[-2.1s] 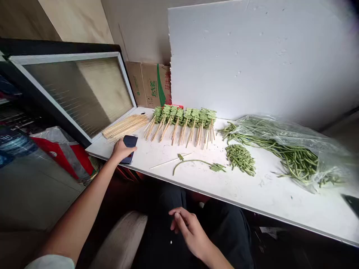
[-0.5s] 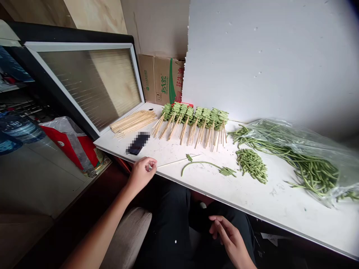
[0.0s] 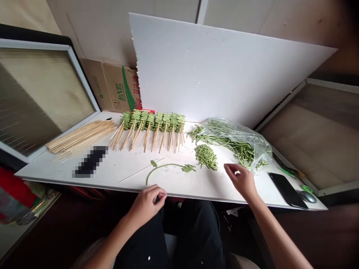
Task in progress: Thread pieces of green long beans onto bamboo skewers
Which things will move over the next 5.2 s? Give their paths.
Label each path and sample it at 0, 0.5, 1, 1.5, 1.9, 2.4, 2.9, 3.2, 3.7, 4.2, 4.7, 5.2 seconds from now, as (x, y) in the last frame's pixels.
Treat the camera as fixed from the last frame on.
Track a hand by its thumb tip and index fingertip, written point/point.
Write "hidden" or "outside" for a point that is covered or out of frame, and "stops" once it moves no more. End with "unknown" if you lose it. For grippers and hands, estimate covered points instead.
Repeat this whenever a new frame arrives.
green long bean: (161, 166) (161, 166) (165, 164) (165, 163) (170, 171) (170, 175) (169, 177) (168, 178) (171, 180) (172, 181) (168, 188) (167, 189)
left hand: (163, 194)/(165, 198) (167, 180)/(170, 179) (175, 163)/(177, 167) (178, 163)/(180, 162) (180, 169)/(182, 169) (184, 172)/(184, 174) (183, 173)/(184, 179) (183, 173)/(183, 180) (187, 176)/(186, 183) (185, 174)/(183, 185) (184, 172)/(185, 176) (180, 171)/(179, 169)
right hand: (225, 166)/(224, 166) (214, 141)/(211, 141) (199, 154)/(196, 153) (189, 165)/(187, 163) (186, 170)/(185, 167) (186, 172)/(185, 172) (185, 172)/(182, 174) (184, 172)/(183, 174) (186, 176)/(186, 179) (191, 175)/(184, 175) (193, 170)/(192, 169) (188, 171)/(186, 171)

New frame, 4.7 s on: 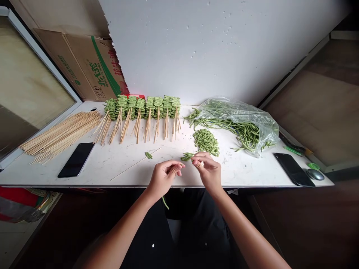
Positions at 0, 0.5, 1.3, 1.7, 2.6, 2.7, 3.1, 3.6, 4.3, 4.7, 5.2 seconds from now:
green long bean: (165, 182) (164, 182) (164, 173) (166, 175) (162, 181) (162, 179) (167, 172) (165, 174) (162, 185) (161, 179) (166, 171)
left hand: (181, 164)/(184, 167) (177, 162)/(177, 160) (180, 168)/(179, 165) (181, 170)/(180, 175) (174, 162)/(177, 157) (177, 162)/(176, 155) (184, 169)/(179, 154) (180, 169)/(181, 168) (178, 168)/(179, 170) (173, 164)/(177, 162) (181, 163)/(179, 156)
right hand: (192, 160)/(191, 159) (187, 160)/(185, 160) (187, 166)/(184, 164) (185, 175)/(179, 172) (188, 163)/(184, 164) (187, 163)/(184, 165) (184, 167)/(179, 163) (184, 170)/(179, 167) (185, 168)/(183, 165) (185, 164)/(183, 166) (182, 162)/(178, 161)

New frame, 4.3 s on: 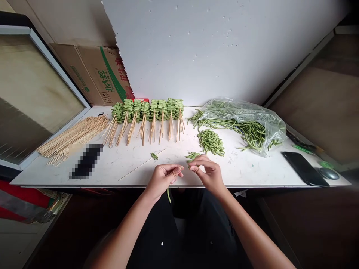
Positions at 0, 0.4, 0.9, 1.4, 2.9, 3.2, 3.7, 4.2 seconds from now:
green long bean: (169, 185) (167, 179) (172, 171) (173, 162) (174, 169) (175, 169) (175, 160) (178, 167)
left hand: (183, 168)/(184, 170) (179, 163)/(182, 162) (186, 162)/(184, 156) (184, 159)/(185, 160) (187, 161)/(189, 168) (186, 161)/(188, 168) (177, 154)/(181, 154) (186, 160)/(182, 152)
right hand: (190, 167)/(188, 165) (190, 165)/(189, 166) (187, 162)/(184, 161) (187, 161)/(182, 157) (191, 161)/(187, 165) (187, 160)/(187, 163) (201, 149)/(197, 148) (193, 160)/(191, 150)

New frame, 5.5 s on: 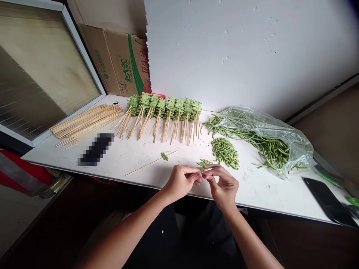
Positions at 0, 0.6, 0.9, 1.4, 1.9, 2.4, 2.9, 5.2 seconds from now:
green long bean: (198, 174) (190, 168) (193, 171) (199, 169) (200, 171) (202, 174) (205, 175) hidden
left hand: (204, 173)/(203, 182) (198, 165)/(197, 167) (203, 172)/(198, 168) (202, 170)/(199, 167) (204, 172)/(203, 170) (206, 172)/(204, 179) (206, 175)/(205, 184) (198, 168)/(198, 169)
right hand: (206, 173)/(206, 176) (209, 168)/(206, 168) (206, 173)/(204, 162) (211, 169)/(207, 168) (205, 173)/(201, 169) (209, 172)/(203, 172) (208, 171)/(206, 177) unknown

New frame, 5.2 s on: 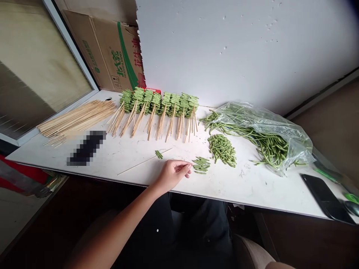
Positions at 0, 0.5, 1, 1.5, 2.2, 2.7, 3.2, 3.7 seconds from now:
bamboo skewer with a few bean pieces: (146, 161) (146, 161) (146, 161) (146, 161) (149, 159) (154, 155) (158, 156) (159, 157)
left hand: (194, 167)/(194, 168) (194, 168)/(195, 167) (195, 171)/(198, 161) (198, 175)/(200, 161) (147, 159)/(145, 163) (151, 155)/(149, 159) (156, 157)/(153, 161) (157, 156)/(154, 160)

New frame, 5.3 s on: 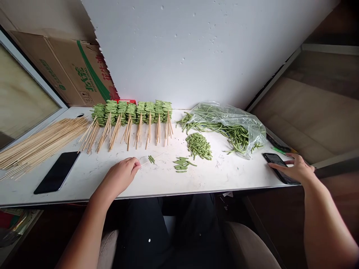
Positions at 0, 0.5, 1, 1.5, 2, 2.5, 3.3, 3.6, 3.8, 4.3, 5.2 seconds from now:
bamboo skewer with a few bean pieces: (138, 165) (141, 162) (148, 161) (156, 161) (159, 162) (159, 163) (160, 162) (160, 163) (160, 163) (160, 163) (162, 164)
left hand: (138, 165)/(138, 170) (140, 164)/(140, 168) (144, 166)/(149, 166) (151, 164)/(156, 164) (155, 164)/(159, 166) (154, 165)/(159, 166) (155, 165)/(160, 166) (155, 166)/(160, 166) (154, 166)/(160, 166) (152, 167)/(162, 166) (152, 170)/(164, 168)

